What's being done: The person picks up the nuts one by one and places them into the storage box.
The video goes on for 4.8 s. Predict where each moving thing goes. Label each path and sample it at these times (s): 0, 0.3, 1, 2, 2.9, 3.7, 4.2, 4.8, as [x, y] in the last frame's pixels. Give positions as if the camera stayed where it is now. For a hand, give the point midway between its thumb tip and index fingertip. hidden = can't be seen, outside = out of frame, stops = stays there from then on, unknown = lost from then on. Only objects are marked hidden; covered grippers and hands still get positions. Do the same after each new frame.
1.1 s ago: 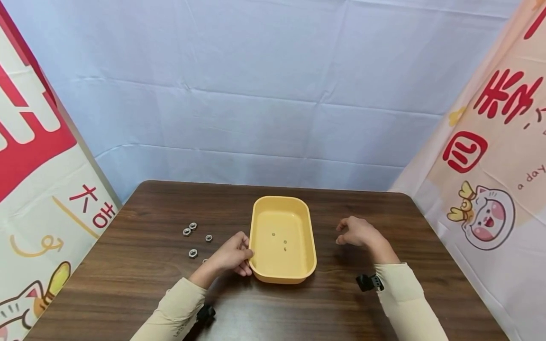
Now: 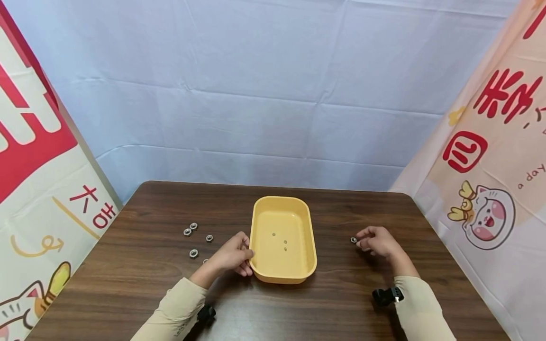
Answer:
silver hex nut: [353, 240] [353, 240] [352, 242] [352, 227] [339, 222] [316, 213] [303, 210] [286, 220]
right hand: [364, 241] [364, 242] [357, 244] [356, 229] [344, 223] [321, 213] [307, 211] [294, 222]

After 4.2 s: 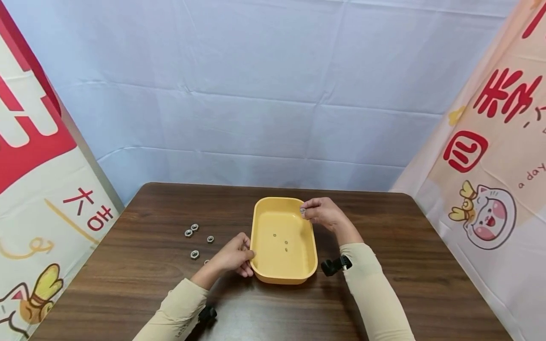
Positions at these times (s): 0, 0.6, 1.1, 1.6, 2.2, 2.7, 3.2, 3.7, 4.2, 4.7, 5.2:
silver hex nut: [303, 210] [287, 220] [287, 228] [286, 235] stops
right hand: [307, 211] [294, 222] [297, 223] [298, 225] [290, 230] [292, 232] [306, 231] [318, 235] [322, 246] stops

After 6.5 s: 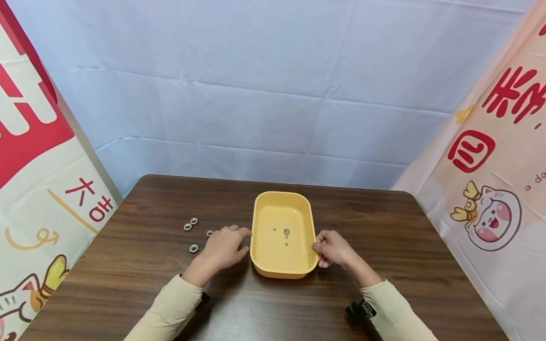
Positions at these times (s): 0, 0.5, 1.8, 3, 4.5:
left hand: [256, 240] [247, 244] [217, 245] [199, 250] [199, 245]

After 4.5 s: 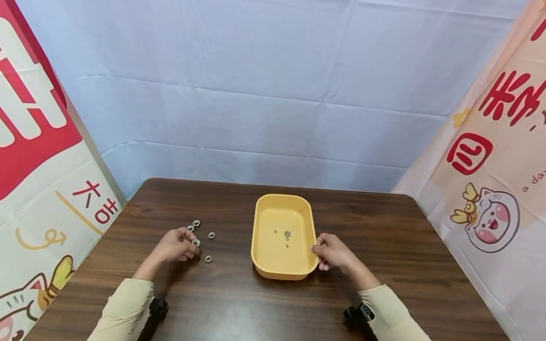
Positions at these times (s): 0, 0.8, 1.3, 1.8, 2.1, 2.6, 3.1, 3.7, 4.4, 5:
large silver hex nut: [196, 242] [199, 236] [209, 233] [220, 231] [227, 230] [237, 229] [246, 227] [254, 227] [263, 224] hidden
left hand: [202, 245] [207, 240] [216, 236] [227, 234] [234, 232] [244, 232] [252, 231] [260, 229] [269, 226] [276, 225]

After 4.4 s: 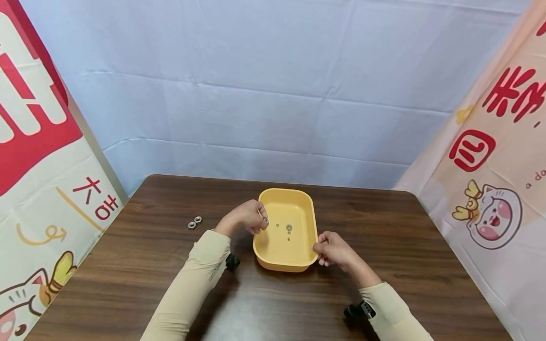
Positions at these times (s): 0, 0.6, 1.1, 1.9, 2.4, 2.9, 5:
large silver hex nut: [264, 221] hidden hidden [266, 242] stops
left hand: [271, 223] [277, 222] [282, 220] [294, 227] [295, 233] [291, 232] [240, 240]

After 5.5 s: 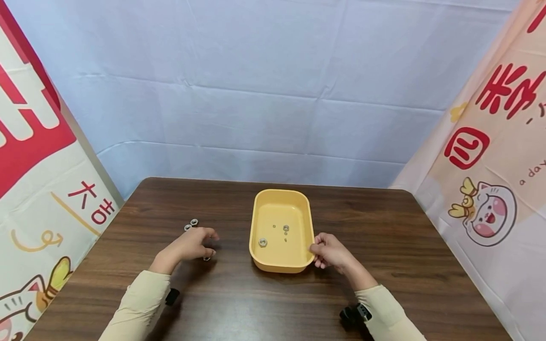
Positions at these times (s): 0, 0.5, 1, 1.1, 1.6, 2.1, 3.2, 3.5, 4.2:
silver hex nut: [206, 259] [206, 259] [206, 258] [207, 258] [210, 247] [212, 236] [231, 227] [239, 223] [256, 218]
left hand: [223, 245] [212, 254] [213, 258] [214, 259] [215, 252] [220, 239] [239, 229] [248, 225] [264, 220]

